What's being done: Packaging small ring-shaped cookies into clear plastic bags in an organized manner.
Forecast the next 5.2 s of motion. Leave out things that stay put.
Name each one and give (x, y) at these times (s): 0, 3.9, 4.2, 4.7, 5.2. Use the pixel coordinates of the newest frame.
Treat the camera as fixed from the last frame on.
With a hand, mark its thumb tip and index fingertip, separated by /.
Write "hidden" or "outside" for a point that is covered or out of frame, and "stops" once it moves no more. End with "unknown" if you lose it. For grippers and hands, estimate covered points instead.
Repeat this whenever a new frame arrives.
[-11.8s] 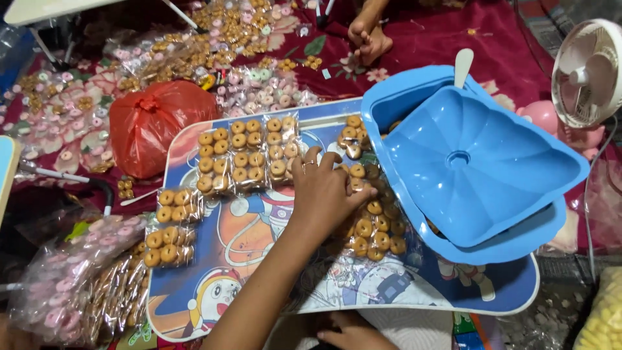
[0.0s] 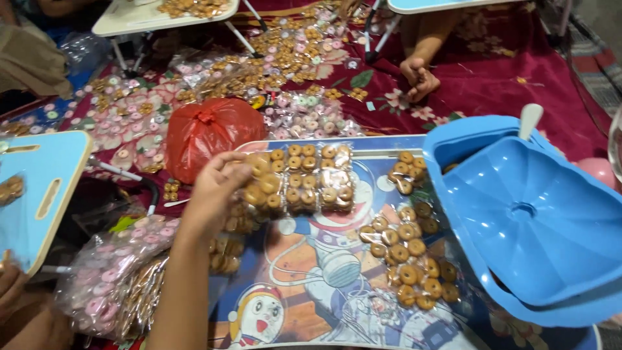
clear packet of four ring cookies: (260, 180) (238, 163) stops
clear packet of four ring cookies: (418, 286) (418, 286) (418, 286) (418, 286) (397, 280)
left hand: (251, 172)/(246, 160) (236, 151)/(218, 133) (226, 133)/(225, 135) (182, 195)/(175, 167) (243, 318)/(230, 298)

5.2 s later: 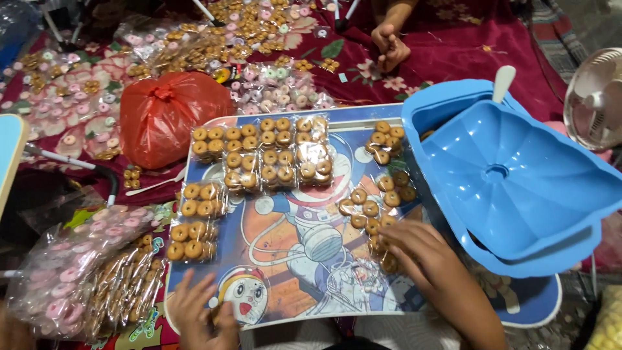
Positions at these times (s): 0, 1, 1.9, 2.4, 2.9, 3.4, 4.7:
clear packet of four ring cookies: (385, 249) (269, 254) (250, 220) (249, 218) (249, 218) (249, 218) hidden
clear packet of four ring cookies: (359, 208) (359, 208) (359, 208) (359, 208) (359, 208) (354, 209) (251, 217)
left hand: (232, 302)/(216, 283) (277, 275)/(257, 242) (294, 247)/(270, 216) (283, 244)/(264, 215) (366, 216)/(355, 192) (359, 215)/(342, 181) (291, 253)/(269, 222)
right hand: (390, 258)/(376, 234) (375, 282)/(367, 257) (384, 296)/(372, 280) (403, 292)/(392, 276) (433, 275)/(426, 263) stops

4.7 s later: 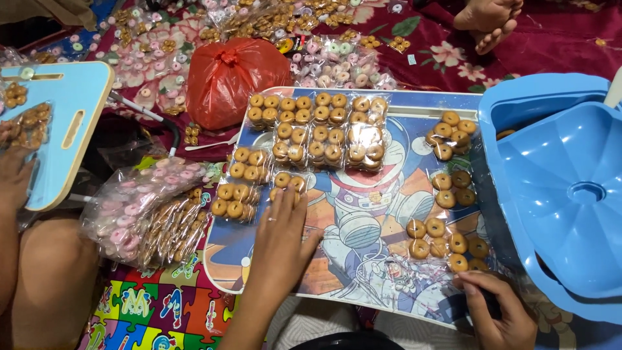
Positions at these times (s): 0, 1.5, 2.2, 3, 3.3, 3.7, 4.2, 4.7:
clear packet of four ring cookies: (454, 189) (454, 189) (454, 189) (444, 195) (441, 195) (405, 186) (314, 174) (284, 184)
left hand: (321, 231)/(305, 196) (310, 233)/(294, 212) (316, 243)/(298, 220) (448, 215)/(435, 177) (446, 217)/(441, 175) (410, 190)/(403, 165) (308, 175)/(308, 159) (275, 175)/(268, 148)

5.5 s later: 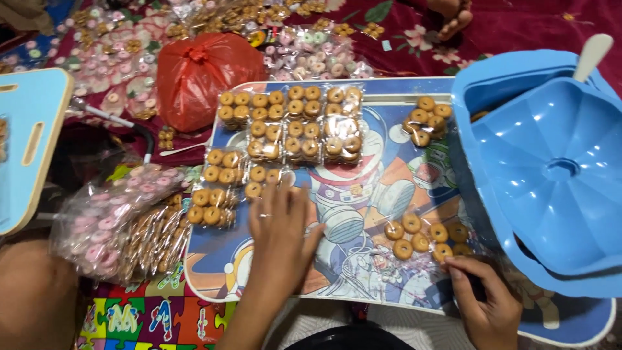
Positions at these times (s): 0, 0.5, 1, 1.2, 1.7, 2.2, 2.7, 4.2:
clear packet of four ring cookies: (407, 236) (407, 236) (376, 206) (358, 204) (353, 268) (272, 246) (250, 182) (277, 186)
clear packet of four ring cookies: (450, 242) (450, 242) (450, 242) (450, 242) (450, 242) (450, 242) (450, 242) (431, 243)
left hand: (326, 229)/(311, 188) (387, 225)/(389, 205) (347, 199)/(345, 195) (322, 199)/(319, 195) (321, 252)/(323, 245) (232, 249)/(222, 228) (222, 259)/(220, 245) (436, 234)/(421, 225)
right hand: (456, 271)/(452, 260) (458, 279)/(451, 268) (456, 280)/(450, 270) (455, 277)/(450, 267) (395, 280)/(393, 251) (296, 246)/(295, 226) (263, 186)/(271, 176) (455, 291)/(451, 254)

